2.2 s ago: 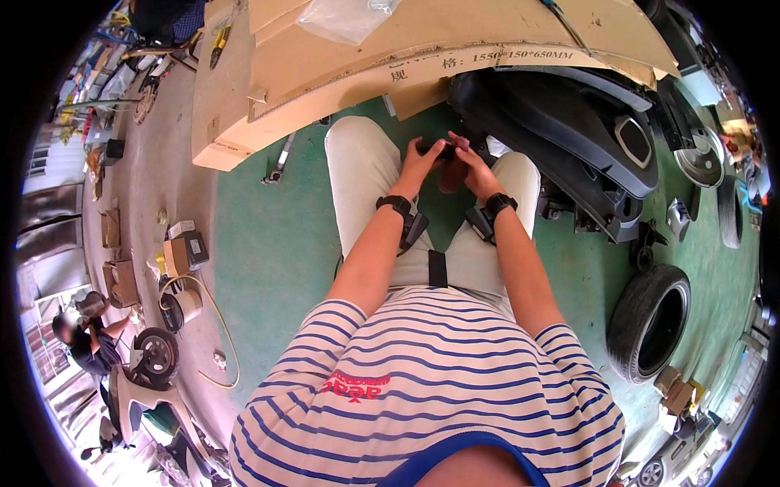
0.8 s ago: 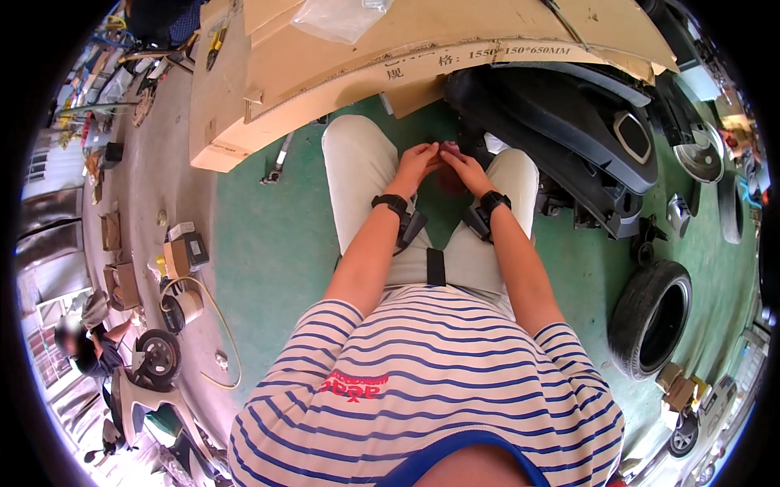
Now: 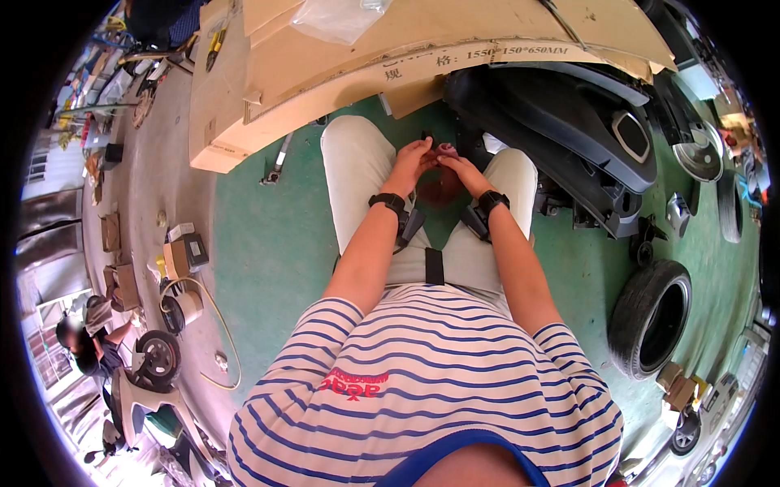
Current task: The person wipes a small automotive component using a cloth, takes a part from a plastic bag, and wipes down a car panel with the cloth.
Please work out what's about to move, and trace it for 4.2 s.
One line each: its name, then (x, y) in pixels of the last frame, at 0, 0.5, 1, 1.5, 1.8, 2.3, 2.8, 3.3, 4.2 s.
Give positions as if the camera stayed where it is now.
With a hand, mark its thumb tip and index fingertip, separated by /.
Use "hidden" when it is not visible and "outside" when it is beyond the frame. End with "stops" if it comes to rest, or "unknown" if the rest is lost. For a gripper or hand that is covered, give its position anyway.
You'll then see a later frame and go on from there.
small round black plastic part: (429, 141) (430, 144) (424, 146) (434, 140) (436, 141) (438, 140) (423, 136) (442, 152) hidden
dark red cloth: (442, 180) (445, 181) (445, 165) (452, 166) (448, 175) (444, 169) (452, 166) (459, 145) (450, 151)
left hand: (428, 139)/(432, 144) (416, 134)/(418, 136) (411, 136)/(417, 135) (431, 141)/(431, 147) (431, 140)/(434, 145) (427, 137)/(430, 141) (401, 130)/(414, 129) (432, 147)/(432, 147) (438, 148)/(451, 140)
right hand: (442, 158)/(433, 159) (439, 168)/(435, 167) (449, 150)/(443, 145) (445, 152)/(453, 145) (441, 157)/(444, 151) (437, 162)/(441, 146) (450, 150)/(451, 142) (460, 145)/(452, 141) (444, 152)/(469, 128)

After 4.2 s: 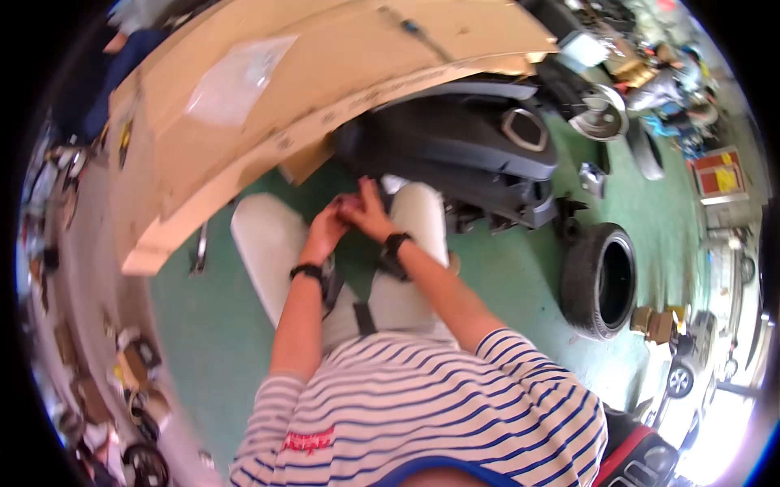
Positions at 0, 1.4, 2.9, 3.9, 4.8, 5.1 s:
small round black plastic part: hidden (344, 210) (338, 207) (338, 207) (329, 198) (340, 206)
dark red cloth: (351, 206) (375, 186) (353, 199) stops
left hand: (338, 207)/(349, 196) (337, 206)/(333, 199) (339, 209)/(337, 197) (342, 212)/(339, 198) (327, 202)/(320, 190) (337, 206)/(335, 196)
right hand: (345, 208)/(364, 178) (402, 177)/(387, 170) (356, 196)/(350, 192) (359, 198)/(367, 176) (371, 185)/(364, 180) (362, 188)/(350, 187)

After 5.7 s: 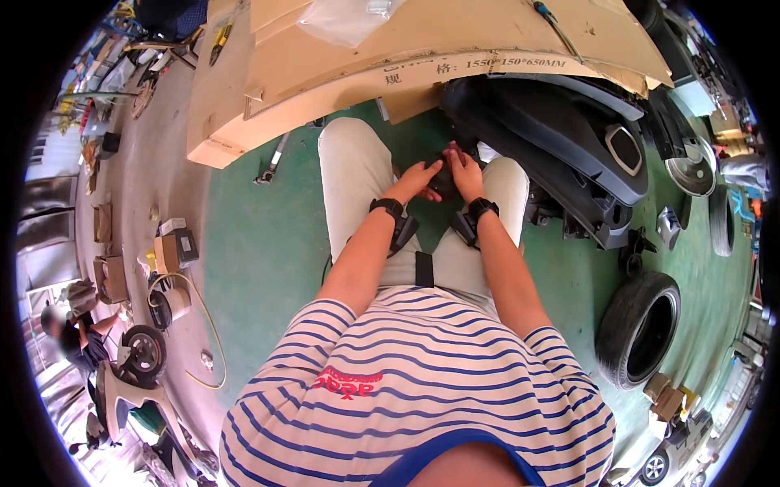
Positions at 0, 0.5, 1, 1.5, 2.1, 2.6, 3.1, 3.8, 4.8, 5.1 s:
small round black plastic part: (440, 178) (429, 152) (441, 158) (439, 156) (440, 160) (419, 160) (420, 168) (435, 182) (431, 184) (435, 178)
dark red cloth: (448, 162) (452, 161) (460, 161) (460, 163) (460, 162) (463, 161) (428, 162) (442, 170) (437, 181) (447, 167)
left hand: (441, 161)/(436, 171) (423, 144)/(424, 147) (437, 153)/(444, 153) (430, 149)/(429, 155) (428, 151)/(433, 156) (404, 139)/(430, 143) (416, 146)/(430, 146) (427, 152)/(437, 156) (430, 155)/(428, 180) (437, 159)/(434, 176)
right hand: (447, 154)/(453, 152) (461, 145)/(446, 146) (459, 148)/(456, 147) (465, 144)/(458, 142) (462, 145)/(456, 152) (478, 149)/(469, 144) (428, 172)/(428, 158) (439, 174)/(434, 159) (433, 188)/(431, 186) (444, 172)/(442, 163)

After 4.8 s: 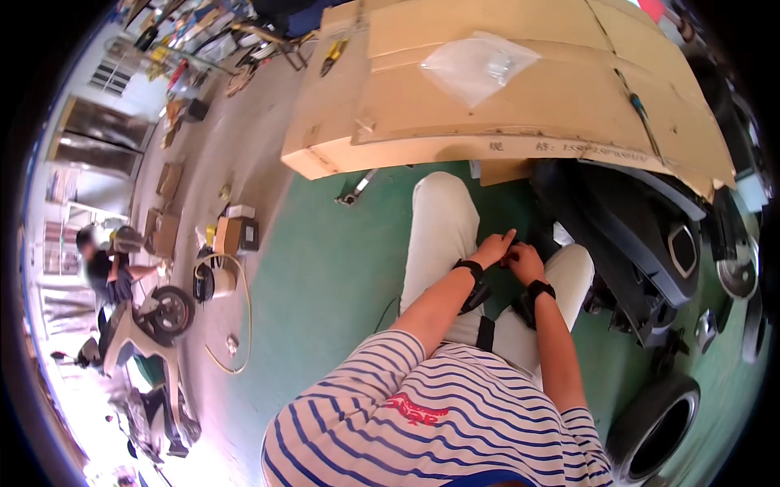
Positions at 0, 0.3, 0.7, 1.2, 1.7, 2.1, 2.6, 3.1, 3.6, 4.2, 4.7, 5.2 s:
small round black plastic part: (508, 256) (513, 251) (513, 242) (509, 238) (508, 239) (516, 238) (512, 248) (520, 255) (522, 244) (518, 242) (529, 242) (512, 220)
dark red cloth: (514, 254) (526, 244) (526, 241) (519, 240) (539, 244) (547, 236) (515, 236) (525, 243) (543, 243) (525, 227) (544, 232) (531, 243)
left hand: (514, 229)/(505, 251) (520, 235)/(512, 249) (520, 231)/(511, 236) (517, 221)/(510, 226) (516, 220)/(501, 224) (516, 235)/(514, 231) (522, 261)/(527, 250) (515, 259)/(520, 252) (519, 249)/(528, 235) (517, 243)/(523, 229) (522, 243)/(531, 229) (505, 217)/(506, 211)
right hand: (509, 261)/(507, 257) (523, 248)/(522, 239) (525, 242)/(524, 236) (525, 249)/(525, 241) (552, 237)/(546, 228) (557, 233)/(554, 221) (514, 243)/(526, 226) (530, 240)/(533, 231) (554, 236)/(554, 229) (526, 233)/(549, 217) (548, 233)/(542, 228) (545, 232)/(539, 223)

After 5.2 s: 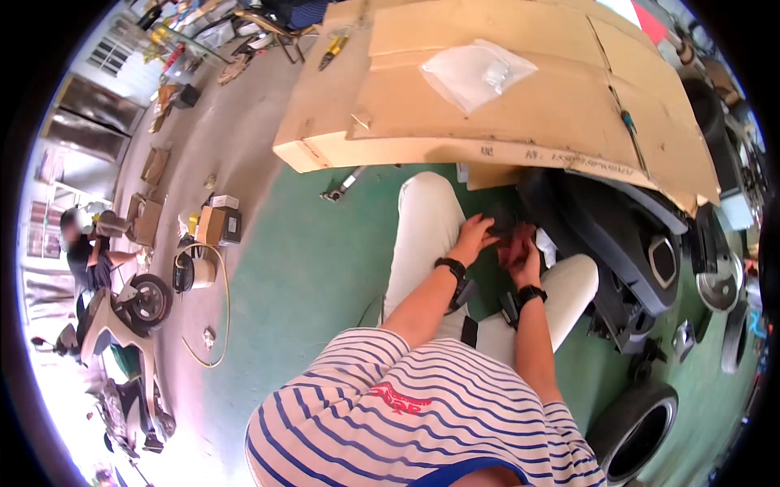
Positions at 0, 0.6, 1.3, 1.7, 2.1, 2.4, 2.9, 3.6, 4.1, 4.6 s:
small round black plastic part: (498, 223) (507, 229) (502, 235) (499, 233) (500, 237) (500, 239) (487, 234) (494, 234) (509, 236) (503, 235)
dark red cloth: (516, 247) (504, 258) (500, 262) (498, 262) (498, 263) (502, 263) (502, 247) (516, 250) (507, 263) (508, 263)
left hand: (492, 220)/(493, 214) (497, 221)/(498, 222) (496, 227)/(496, 224) (490, 218)/(486, 222) (491, 223)/(491, 232) (487, 226)/(487, 234) (485, 237)/(482, 232) (491, 231)/(489, 230) (502, 230)/(500, 232) (495, 221)/(498, 226)
right hand: (530, 237)/(524, 228) (524, 232)/(511, 227) (517, 235)/(505, 236) (512, 237)/(499, 239) (515, 236)/(501, 238) (516, 236)/(506, 240) (498, 242)/(507, 237) (529, 234)/(533, 236) (514, 238)/(522, 233) (520, 236)/(514, 234)

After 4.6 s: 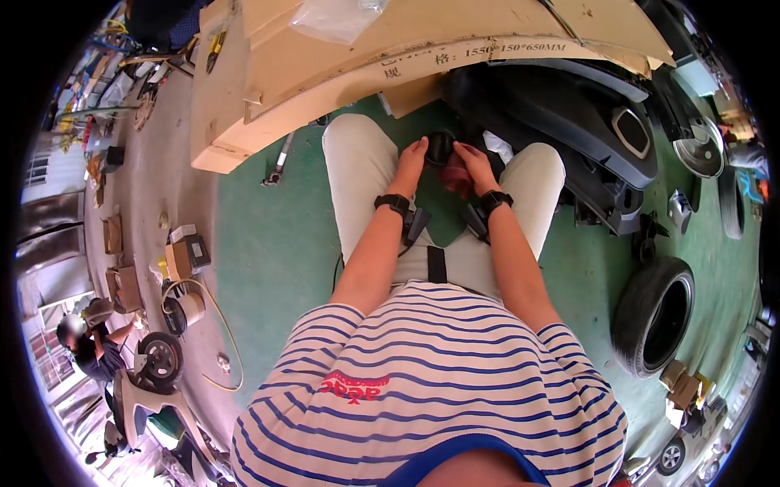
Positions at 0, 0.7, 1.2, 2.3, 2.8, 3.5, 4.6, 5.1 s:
small round black plastic part: (439, 149) (440, 156) (439, 160) (447, 149) (443, 145) (453, 156) (443, 152) (440, 141)
left hand: (424, 137)/(431, 141) (429, 146)/(437, 161) (427, 140)/(433, 149) (434, 148)/(435, 158) (428, 143)/(443, 149) (444, 170)/(453, 151) (424, 152)/(433, 139) (430, 149)/(431, 135)
right hand: (457, 143)/(452, 144) (452, 145)/(455, 139) (454, 151)/(459, 157) (469, 135)/(451, 148) (468, 137)/(455, 143) (472, 148)/(457, 157) (460, 146)/(447, 152) (466, 144)/(458, 140)

